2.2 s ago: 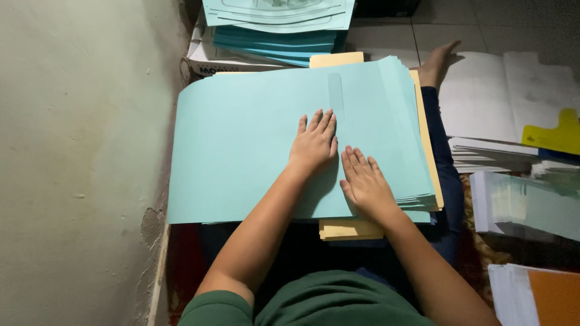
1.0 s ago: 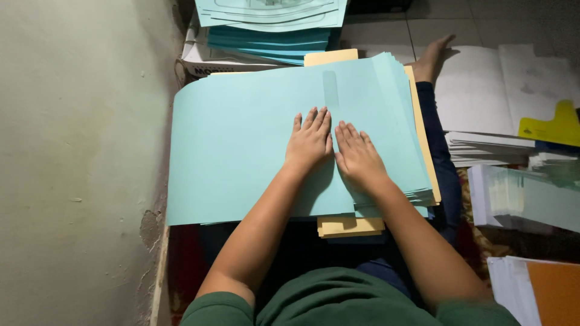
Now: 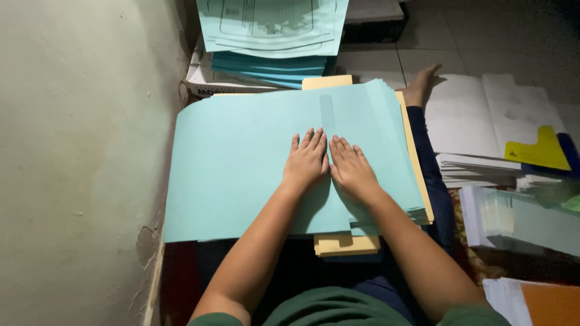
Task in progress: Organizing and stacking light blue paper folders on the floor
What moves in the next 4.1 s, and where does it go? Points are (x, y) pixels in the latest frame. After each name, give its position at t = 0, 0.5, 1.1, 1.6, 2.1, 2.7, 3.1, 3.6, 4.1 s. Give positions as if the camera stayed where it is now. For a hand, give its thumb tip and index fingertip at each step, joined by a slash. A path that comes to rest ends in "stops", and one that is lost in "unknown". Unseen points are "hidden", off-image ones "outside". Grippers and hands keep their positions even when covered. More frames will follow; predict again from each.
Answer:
right hand: (330, 167)/(330, 143) (330, 158)/(331, 135) (327, 140)/(330, 119) (329, 154)/(331, 131) (329, 157)/(330, 133) (327, 155)/(328, 133) (326, 137)/(327, 116) (327, 141)/(327, 119) (329, 165)/(331, 141)

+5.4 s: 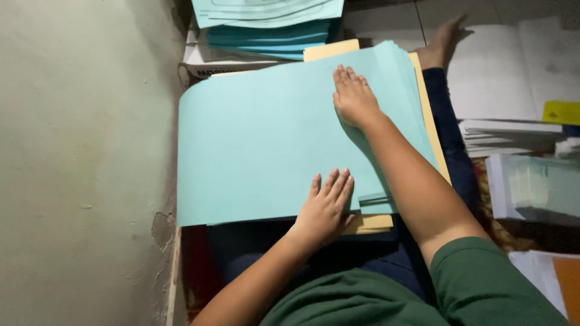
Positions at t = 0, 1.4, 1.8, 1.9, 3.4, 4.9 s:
light blue paper folder with printed cover: (265, 143) (325, 136) (330, 128) (304, 143) (305, 143) (298, 142)
left hand: (353, 218)/(352, 180) (342, 200)/(344, 195) (281, 155)/(302, 147) (268, 148)/(291, 146) (320, 127)/(306, 102) (314, 125)/(302, 100)
right hand: (334, 95)/(335, 73) (438, 117)/(437, 103) (365, 149)/(337, 134) (362, 153)/(337, 136) (329, 159)/(337, 128) (302, 88)/(304, 65)

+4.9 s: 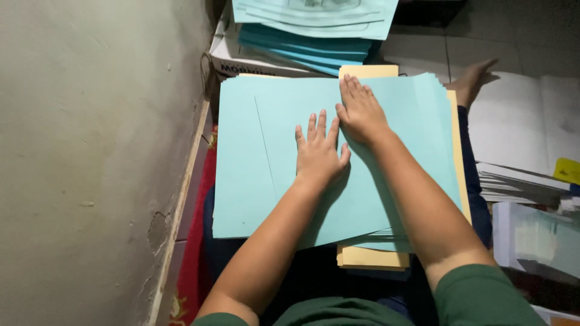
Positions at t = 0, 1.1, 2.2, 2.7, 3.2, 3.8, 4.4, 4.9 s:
light blue paper folder with printed cover: (322, 161) (332, 167) (321, 162) (322, 161) (315, 166) (324, 163) (322, 164) (329, 171)
left hand: (346, 148)/(337, 119) (300, 130)/(271, 108) (308, 161)/(284, 136) (311, 160)/(285, 136) (290, 123)/(271, 101) (308, 181)/(280, 152) (302, 112)/(280, 91) (314, 246)/(328, 215)
right hand: (336, 106)/(341, 82) (357, 192)/(367, 162) (332, 116)/(344, 92) (354, 166)/(364, 136) (323, 112)/(332, 87) (370, 197)/(374, 166) (337, 111)/(343, 87) (367, 200)/(375, 170)

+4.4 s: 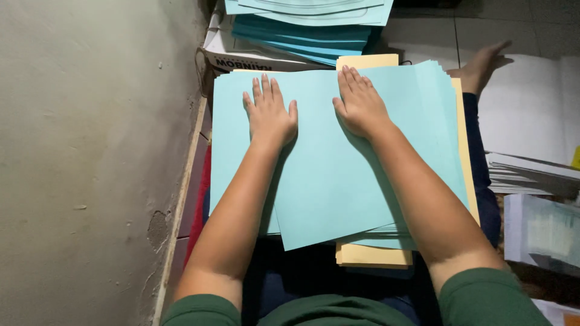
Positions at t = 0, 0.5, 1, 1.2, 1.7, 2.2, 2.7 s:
light blue paper folder with printed cover: (319, 157) (324, 164) (333, 173) (351, 168) (285, 178) (308, 168) (321, 88)
left hand: (296, 103)/(273, 82) (309, 241)/(323, 210) (311, 247)/(328, 239) (330, 275)/(328, 249) (259, 214)/(290, 188) (299, 211)/(301, 225) (274, 184)/(273, 159)
right hand: (332, 100)/(340, 75) (364, 193)/(373, 161) (388, 181)/(393, 165) (409, 178)/(413, 154) (345, 233)/(325, 222) (394, 225)/(393, 208) (388, 148)/(405, 127)

